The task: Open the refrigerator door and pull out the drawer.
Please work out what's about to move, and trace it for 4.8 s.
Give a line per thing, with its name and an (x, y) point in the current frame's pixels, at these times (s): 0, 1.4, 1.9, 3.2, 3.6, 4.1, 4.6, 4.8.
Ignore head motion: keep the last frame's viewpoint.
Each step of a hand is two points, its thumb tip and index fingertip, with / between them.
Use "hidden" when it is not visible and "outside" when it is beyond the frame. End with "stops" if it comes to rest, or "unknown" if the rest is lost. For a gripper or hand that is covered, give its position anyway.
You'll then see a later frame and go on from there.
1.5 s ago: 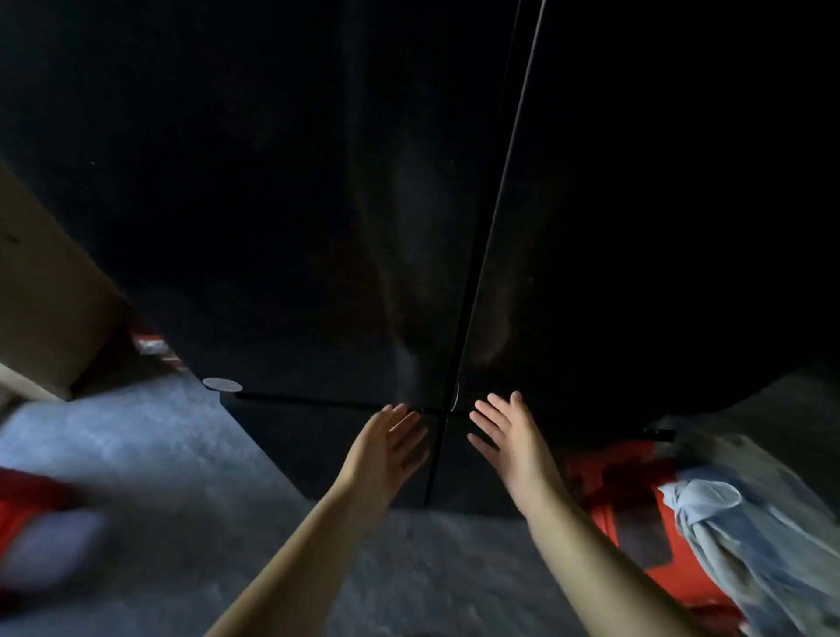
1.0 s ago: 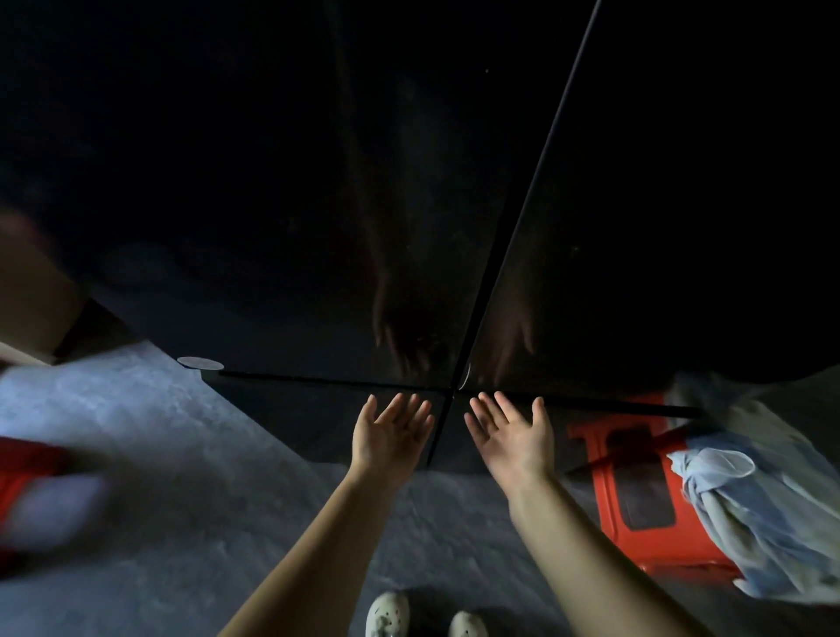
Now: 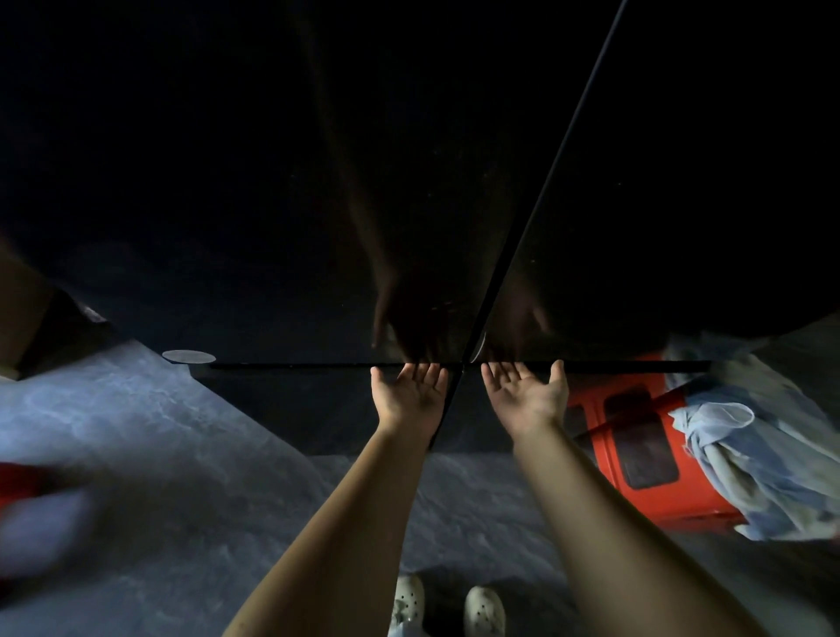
black left refrigerator door: (282, 184) (278, 206) (280, 224) (237, 261) (248, 314) (283, 358) (228, 485) (183, 502)
black right refrigerator door: (682, 190) (692, 205) (720, 230) outside (777, 542) stops
left hand: (381, 362)/(420, 362) (375, 364)/(423, 376) (370, 391)/(422, 403) (352, 494)/(391, 477) (330, 555)/(384, 525) (311, 624)/(359, 579) outside outside
right hand: (551, 357)/(509, 362) (559, 354)/(508, 374) (566, 368)/(510, 377) (622, 457)/(561, 456) (550, 513)/(526, 508) (454, 573)/(456, 474) outside/(423, 550) outside/(392, 600)

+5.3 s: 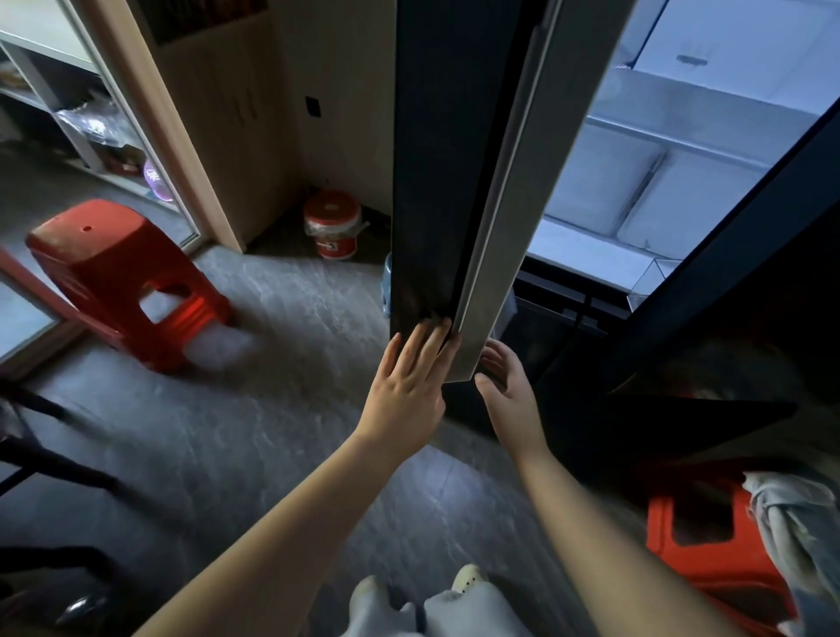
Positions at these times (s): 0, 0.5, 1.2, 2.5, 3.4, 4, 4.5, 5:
black left refrigerator door: (486, 171) (403, 136) (347, 132) (297, 96) (400, 199) stops
black right refrigerator door: (755, 302) (755, 302) (755, 302) (755, 302) (755, 302) (755, 302) outside outside
left hand: (434, 389)/(450, 335) (386, 386)/(398, 327) (354, 337)/(342, 299) (324, 288)/(288, 238) (564, 225)/(568, 200) (637, 278)/(668, 256) (676, 336)/(736, 313) (731, 412)/(806, 407)
right hand: (473, 374)/(479, 340) (444, 345)/(445, 310) (402, 311)/(387, 266) (363, 305)/(338, 246) (599, 232)/(627, 192) (636, 280)/(674, 250) (698, 344)/(736, 331) (738, 459)/(786, 446)

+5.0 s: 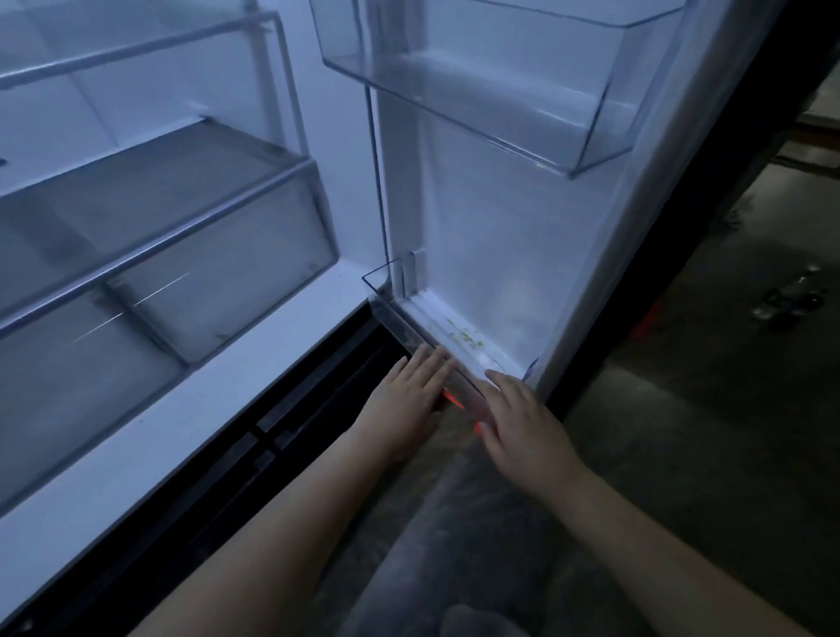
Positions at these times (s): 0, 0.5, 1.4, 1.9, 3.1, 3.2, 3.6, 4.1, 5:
black right refrigerator door: (538, 197) (536, 175) (506, 167) (489, 164) (464, 275) stops
clear-fronted refrigerator drawer: (72, 401) (72, 401) (72, 401) (72, 401) (72, 401) (72, 401) (72, 401) (72, 401) (25, 442)
clear-fronted refrigerator drawer with red scraps: (230, 269) (230, 269) (230, 269) (230, 269) (230, 269) (230, 269) (230, 269) (230, 269) (245, 247)
left hand: (443, 405)/(454, 351) (497, 379)/(515, 330) (546, 339)/(559, 287) (558, 320)/(570, 264) (255, 355)/(216, 292) (194, 356)/(149, 294) (92, 337)/(39, 289) (124, 349)/(58, 304) (18, 374)/(74, 343)
right hand: (484, 426)/(481, 383) (543, 384)/(536, 355) (579, 317)/(583, 303) (588, 294)/(590, 276) (320, 302)/(310, 270) (267, 303)/(254, 266) (151, 307)/(118, 263) (166, 305)/(116, 262) (187, 263)/(175, 271)

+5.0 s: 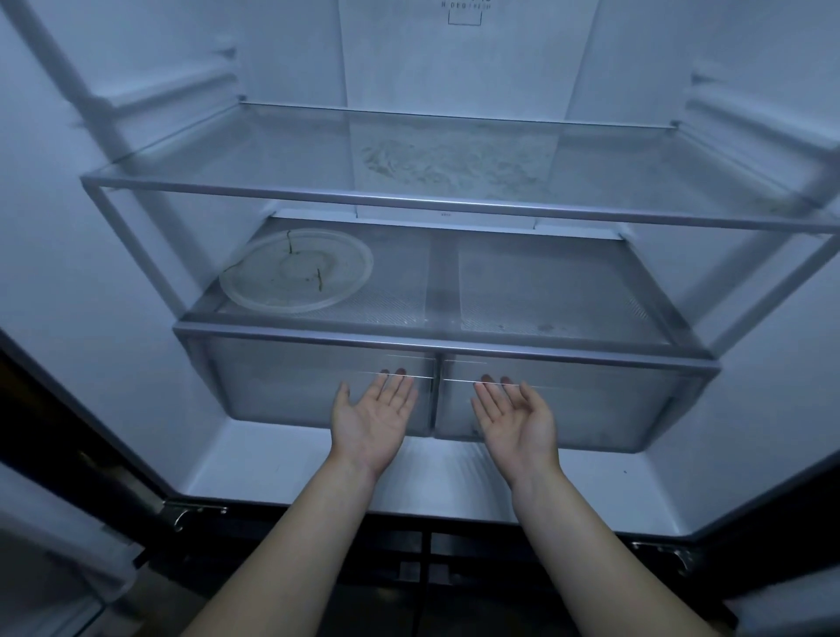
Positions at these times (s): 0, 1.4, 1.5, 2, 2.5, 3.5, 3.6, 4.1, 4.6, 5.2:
clear-fronted refrigerator drawer: (322, 386) (302, 460) (301, 470) (297, 492) (296, 491) (289, 479) stops
clear-fronted refrigerator drawer with red scraps: (567, 402) (608, 485) (610, 492) (623, 510) (632, 516) (645, 528) (640, 522) (614, 515) (613, 519) (590, 491)
left hand: (351, 377)/(392, 373) (354, 491)/(394, 474) (355, 502)/(393, 483) (366, 536)/(395, 507) (371, 540)/(394, 509) (565, 551)/(568, 499) (582, 540)/(579, 479) (549, 540)/(552, 494) (552, 553)/(551, 485) (296, 518)/(291, 458)
right hand: (510, 383)/(495, 380) (544, 491)/(514, 473) (544, 501)/(514, 481) (557, 532)/(522, 509) (561, 544)/(530, 521) (675, 536)/(665, 511) (664, 526)/(668, 487) (644, 539)/(650, 507) (635, 544)/(646, 500) (344, 516)/(352, 465)

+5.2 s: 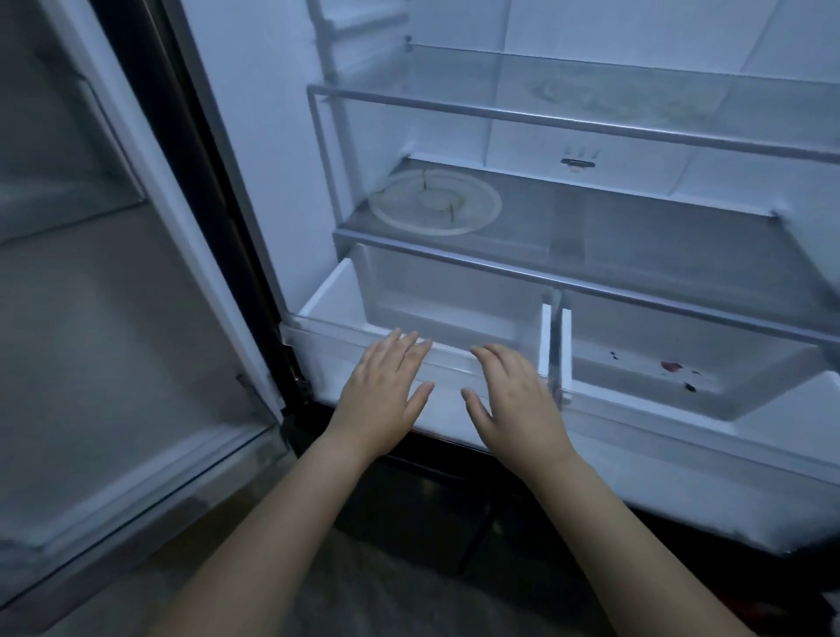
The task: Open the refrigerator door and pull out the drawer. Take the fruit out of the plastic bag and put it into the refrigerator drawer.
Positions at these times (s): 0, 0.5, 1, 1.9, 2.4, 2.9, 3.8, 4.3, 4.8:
clear-fronted refrigerator drawer: (420, 348) (416, 355) (431, 357) (426, 400) hidden hidden hidden hidden hidden
left hand: (430, 380)/(425, 340) (430, 387)/(422, 352) (439, 375)/(426, 349) (208, 490)/(183, 441) outside unknown
right hand: (467, 389)/(476, 353) (462, 398)/(459, 362) (467, 399)/(463, 365) (276, 467)/(281, 408) outside unknown

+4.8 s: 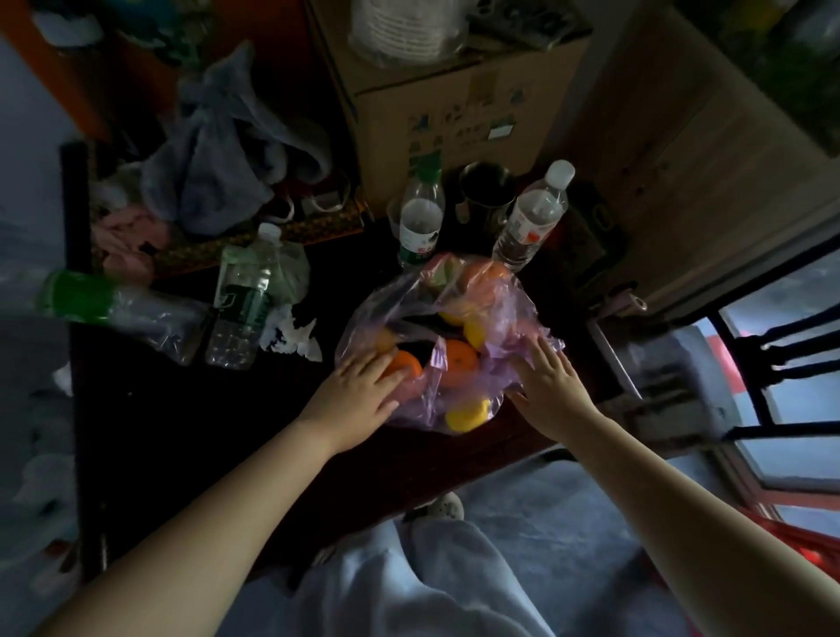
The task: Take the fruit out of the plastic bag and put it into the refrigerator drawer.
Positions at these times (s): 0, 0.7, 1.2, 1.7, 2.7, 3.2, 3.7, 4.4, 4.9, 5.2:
purple plastic bag of fruit: (446, 344) (457, 353) (451, 361) (451, 359) (458, 350) (455, 352) stops
dark green round fruit: (417, 328) (417, 328) (417, 328) (417, 328) (417, 328) (417, 328) (427, 330) (431, 332) (463, 330) (535, 360)
yellow lemon: (475, 330) (475, 330) (475, 330) (475, 330) (475, 330) (475, 330) (477, 332) (480, 339) (503, 344) (572, 385)
left hand: (397, 398)/(405, 362) (433, 408)/(427, 375) (381, 433)/(365, 419) (369, 402)/(367, 385) (420, 331)/(418, 294) (424, 326)/(428, 302) (426, 344)/(440, 312) (430, 341)/(435, 319) (463, 344)/(473, 306) (547, 372)/(556, 332)
right hand: (508, 388)/(507, 354) (491, 415)/(494, 363) (503, 428)/(497, 397) (510, 422)/(504, 399) (500, 341)/(507, 307) (508, 334)/(508, 303) (496, 376)/(468, 327) (494, 372)/(474, 327) (497, 375)/(504, 313) (551, 412)/(587, 350)

